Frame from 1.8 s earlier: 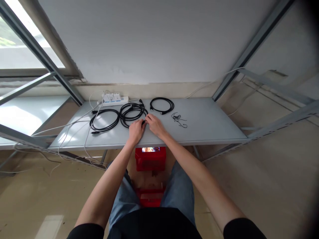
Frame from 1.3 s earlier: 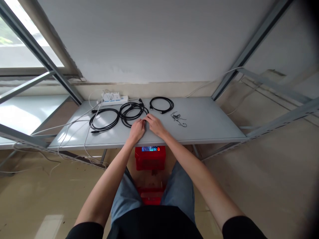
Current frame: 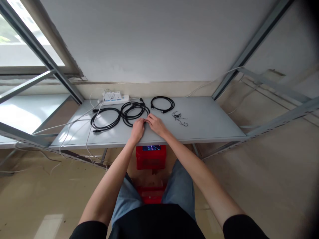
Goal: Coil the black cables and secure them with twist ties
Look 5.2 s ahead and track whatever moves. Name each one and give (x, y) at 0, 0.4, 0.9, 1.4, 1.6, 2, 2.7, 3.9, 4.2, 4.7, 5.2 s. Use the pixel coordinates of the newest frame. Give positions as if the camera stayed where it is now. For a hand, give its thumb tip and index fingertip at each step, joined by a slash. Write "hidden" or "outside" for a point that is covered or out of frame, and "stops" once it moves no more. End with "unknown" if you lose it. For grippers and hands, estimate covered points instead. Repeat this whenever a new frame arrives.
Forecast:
coiled black cable: (136, 116) (136, 116) (136, 117) (135, 116) (134, 116) (134, 116) (139, 114) (207, 110) (196, 110) (192, 109) (192, 109)
black twist tie: (146, 119) (146, 119) (147, 120) (148, 121) (153, 118) (178, 118) hidden hidden hidden hidden hidden
left hand: (142, 122)/(146, 124) (142, 124)/(147, 123) (140, 121)/(143, 122) (140, 118)/(140, 118) (141, 117)/(140, 119) (145, 120)/(142, 124) (147, 121)/(147, 121) (145, 126)/(150, 120) (145, 126)/(149, 121) (148, 126)/(150, 124) (137, 125)/(138, 125)
right hand: (146, 120)/(144, 122) (146, 121)/(144, 121) (148, 121)/(146, 123) (153, 124)/(149, 126) (158, 122)/(155, 123) (181, 117)/(180, 119) (145, 107)/(146, 108) (214, 104)/(214, 108) (204, 114)/(206, 115) (200, 120)/(200, 118) (197, 121)/(196, 123)

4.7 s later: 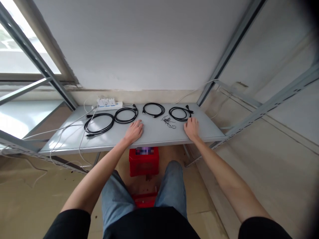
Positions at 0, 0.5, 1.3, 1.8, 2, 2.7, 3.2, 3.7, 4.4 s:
left hand: (140, 129)/(143, 127) (130, 129)/(131, 129) (130, 129)/(131, 129) (130, 129)/(130, 131) (129, 129)/(130, 131) (133, 129)/(130, 135) (129, 125)/(129, 122) (128, 124)/(130, 125) (127, 126)/(131, 124)
right hand: (187, 123)/(187, 122) (184, 124)/(184, 126) stops

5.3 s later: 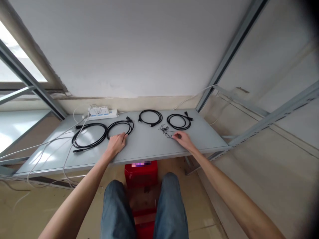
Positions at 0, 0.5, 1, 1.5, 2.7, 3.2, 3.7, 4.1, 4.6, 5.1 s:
black twist tie: (171, 137) (186, 133) (136, 134) (134, 135) (131, 135) stops
left hand: (127, 136)/(125, 139) (132, 138)/(128, 142) (129, 135)/(126, 140) (131, 137)/(127, 141) (130, 136)/(129, 132) (130, 136)/(130, 138) stops
right hand: (172, 135)/(174, 137) (183, 130)/(182, 133) (139, 134)/(138, 136) (134, 135)/(135, 137) (133, 135)/(133, 133) (132, 134)/(132, 135) stops

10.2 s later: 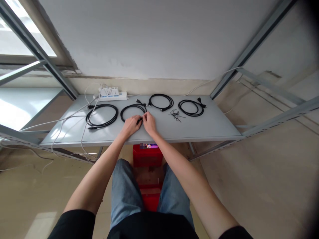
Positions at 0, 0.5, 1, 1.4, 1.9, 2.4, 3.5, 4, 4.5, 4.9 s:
left hand: (141, 121)/(142, 120) (141, 120)/(141, 119) (141, 118)/(143, 118) (140, 119)/(141, 118) (139, 119)/(140, 117) (140, 118)/(140, 117) (141, 118)/(142, 118) (140, 120)/(142, 116) (139, 121)/(141, 112) (141, 120)/(141, 114)

